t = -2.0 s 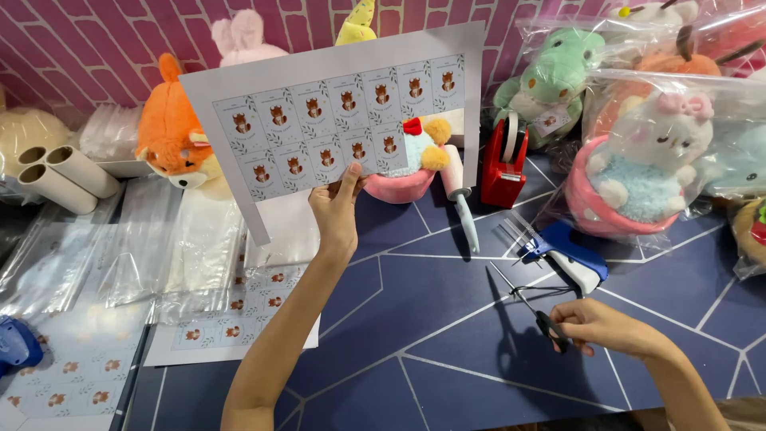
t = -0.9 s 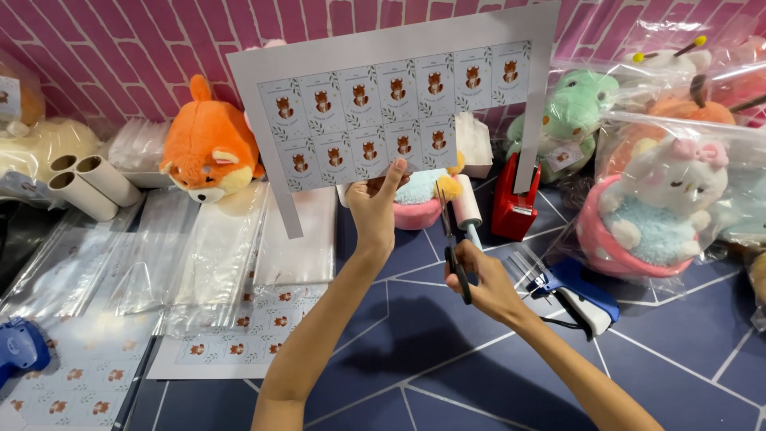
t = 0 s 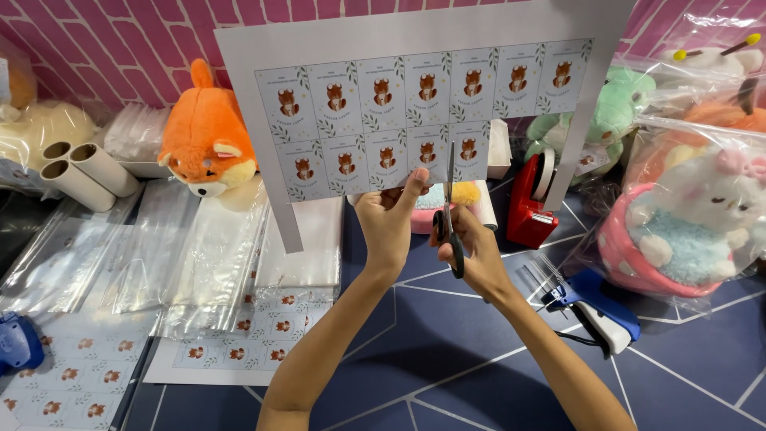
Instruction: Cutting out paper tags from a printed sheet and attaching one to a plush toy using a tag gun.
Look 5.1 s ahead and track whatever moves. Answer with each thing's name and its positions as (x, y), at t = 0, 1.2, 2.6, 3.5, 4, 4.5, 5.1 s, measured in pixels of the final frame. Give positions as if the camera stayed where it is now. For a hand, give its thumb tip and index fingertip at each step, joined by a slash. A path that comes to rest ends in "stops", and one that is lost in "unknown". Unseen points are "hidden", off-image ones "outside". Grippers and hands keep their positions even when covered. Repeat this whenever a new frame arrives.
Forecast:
left hand: (421, 184)/(418, 192) (424, 178)/(422, 185) (431, 177)/(416, 161) (424, 182)/(408, 166) (424, 181)/(410, 168) (426, 180)/(412, 169) (422, 189)/(412, 183)
right hand: (434, 250)/(435, 233) (437, 245)/(435, 231) (441, 242)/(439, 228) (438, 240)/(443, 232) (435, 239)/(444, 234) (436, 236)/(444, 235) (436, 232)/(445, 234)

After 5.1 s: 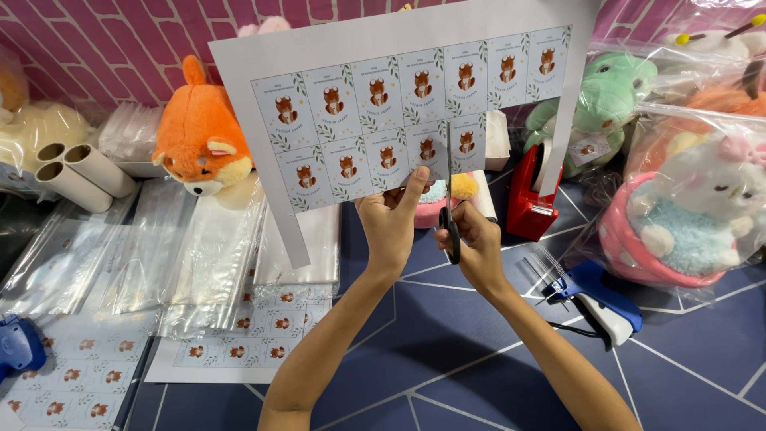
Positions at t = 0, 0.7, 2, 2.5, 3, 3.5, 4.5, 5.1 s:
printed sheet of fox tags: (412, 104) (412, 105) (424, 114) (425, 114) (424, 114) (402, 102) (433, 157) (478, 145)
black-handled scissors: (450, 201) (451, 200) (460, 199) (460, 200) (459, 200) (443, 219) (527, 167) (589, 160)
left hand: (417, 184)/(407, 178) (419, 187)/(408, 180) (427, 193)/(415, 182) (428, 190)/(413, 178) (429, 194)/(420, 188) (411, 171)/(411, 189) (398, 204)/(385, 213) (418, 203)/(405, 172)
right hand: (432, 228)/(441, 229) (431, 227)/(446, 230) (438, 221)/(453, 226) (438, 219)/(454, 227) (438, 218)/(454, 226) (428, 248)/(438, 246) (492, 179)/(509, 163) (519, 175)/(543, 176)

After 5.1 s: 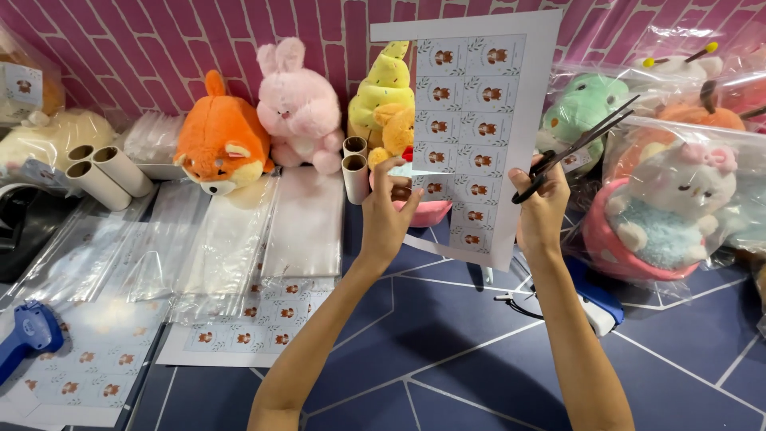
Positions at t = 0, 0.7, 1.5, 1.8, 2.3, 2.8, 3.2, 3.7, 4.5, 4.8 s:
printed sheet of fox tags: (469, 141) (439, 148) (429, 163) (430, 165) (445, 167) (444, 148) (437, 139) (438, 145) stops
black-handled scissors: (563, 153) (524, 151) (461, 256) (460, 258) (455, 245) (453, 235) (448, 230) stops
left hand: (417, 193)/(406, 165) (418, 201)/(414, 193) (413, 201)/(405, 191) (415, 203)/(407, 193) (425, 210)/(418, 198) (423, 207)/(416, 194) (418, 203)/(409, 191) stops
right hand: (505, 167)/(525, 168) (483, 170)/(500, 165) (461, 280)/(460, 296) (463, 278)/(463, 299) (455, 263)/(447, 283) (446, 260)/(435, 266) (442, 258)/(434, 262) stops

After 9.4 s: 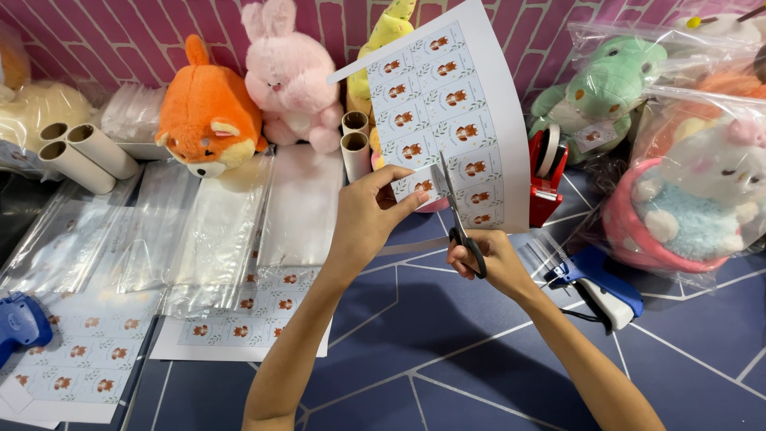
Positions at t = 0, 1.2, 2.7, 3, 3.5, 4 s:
printed sheet of fox tags: (444, 117) (445, 114) (440, 129) (433, 134) (422, 149) (437, 178)
black-handled scissors: (456, 215) (457, 215) (453, 213) (455, 217) (477, 249) (578, 281)
small fox paper tag: hidden (418, 185) (418, 182) (414, 181) (400, 174) (408, 179)
left hand: (425, 193)/(416, 182) (427, 192)/(417, 181) (421, 185)/(416, 172) (419, 183)/(412, 171) (407, 176)/(400, 169) (412, 178)/(408, 167)
right hand: (444, 249)/(449, 262) (444, 247)/(455, 264) (442, 237)/(452, 258) (442, 234)/(449, 255) (479, 267)/(488, 282) (576, 290)/(566, 306)

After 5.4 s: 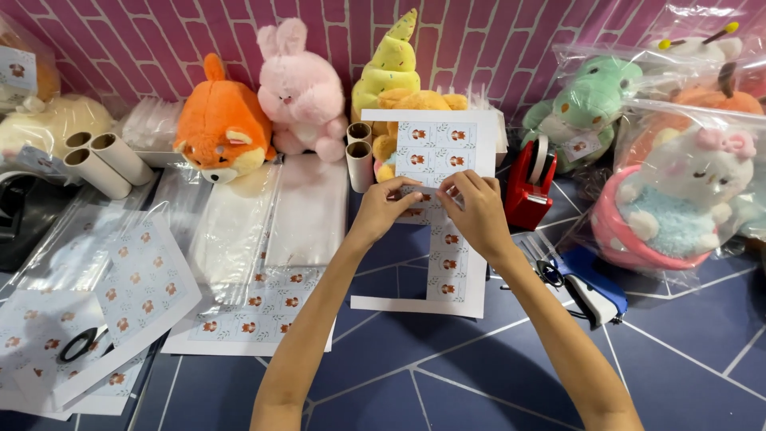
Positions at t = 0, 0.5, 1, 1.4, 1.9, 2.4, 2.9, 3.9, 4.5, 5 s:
printed sheet of fox tags: (445, 213) (443, 203) (430, 192) (379, 192) (387, 226) (438, 209) (464, 216) (348, 277) (340, 254) (333, 246)
small fox paper tag: (421, 194) (457, 166) (460, 157) (470, 237) (451, 258) stops
stack of clear plastic bags: (309, 213) (309, 213) (309, 213) (309, 213) (309, 213) (309, 213) (301, 211) (286, 187) (291, 180) (291, 184)
left hand: (423, 194)/(425, 184) (424, 193)/(423, 182) (398, 172)/(386, 174) (346, 172)/(328, 178) (354, 204)/(343, 208) (356, 266)/(331, 237) (319, 246)/(319, 246) (269, 209)/(288, 195) (278, 208)/(297, 198) (282, 220)/(301, 210)
right hand: (440, 194)/(443, 191) (471, 169)/(474, 170) (476, 164)/(478, 166) (488, 237)/(488, 230) (439, 245)/(441, 224) (469, 210)/(469, 195) (501, 213)/(496, 197) (365, 254)/(365, 238) (355, 236)/(354, 224) (351, 223)/(349, 214)

